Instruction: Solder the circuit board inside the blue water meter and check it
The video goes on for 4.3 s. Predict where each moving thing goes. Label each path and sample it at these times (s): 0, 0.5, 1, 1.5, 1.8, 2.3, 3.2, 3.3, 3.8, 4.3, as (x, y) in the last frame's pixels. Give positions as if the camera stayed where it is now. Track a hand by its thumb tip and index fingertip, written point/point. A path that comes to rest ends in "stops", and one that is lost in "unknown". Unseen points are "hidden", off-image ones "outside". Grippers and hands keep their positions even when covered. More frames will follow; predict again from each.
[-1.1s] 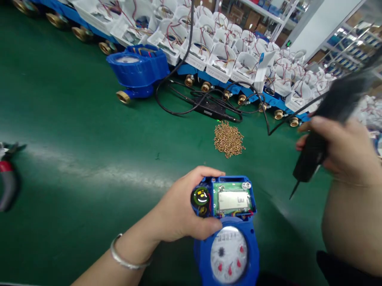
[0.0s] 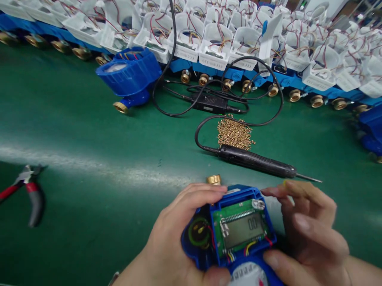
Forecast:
blue water meter with exposed circuit board and LCD: (240, 256) (245, 270) (232, 265) (236, 281) outside (244, 283) outside outside (276, 270) (273, 264)
left hand: outside/(226, 206) (238, 279)/(224, 199) outside/(198, 182) outside/(191, 205) outside/(194, 214) (210, 257)/(204, 214) outside/(255, 225) outside/(262, 224) (270, 247)/(240, 199) (269, 247)/(236, 197)
right hand: (271, 253)/(291, 219) (275, 252)/(276, 198) (265, 266)/(233, 214) outside/(235, 222) outside/(239, 228) (270, 282)/(243, 246) outside/(303, 264) outside/(312, 264) (311, 274)/(274, 220) (292, 245)/(268, 211)

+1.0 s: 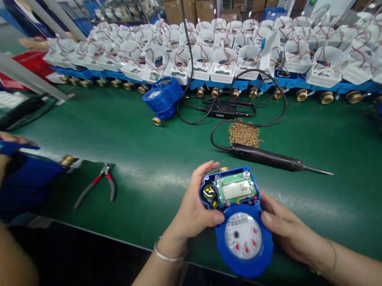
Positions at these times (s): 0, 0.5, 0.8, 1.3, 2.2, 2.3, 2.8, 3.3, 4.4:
blue water meter with exposed circuit board and LCD: (239, 216) (242, 228) (247, 234) (248, 230) (296, 248) (302, 247) (272, 225) (271, 222) (272, 221)
left hand: (226, 226)/(214, 166) (215, 229)/(210, 183) (218, 229)/(212, 189) (223, 209)/(219, 188) (266, 222)/(253, 189) (270, 220)/(257, 188) (264, 204)/(245, 178) (264, 205)/(243, 178) (262, 204)/(241, 180)
right hand: (262, 218)/(241, 191) (258, 232)/(243, 197) (261, 233)/(247, 202) (263, 225)/(248, 210) (324, 245)/(289, 217) (334, 247)/(296, 217) (296, 223)/(275, 196) (286, 210)/(272, 192) (287, 212)/(272, 191)

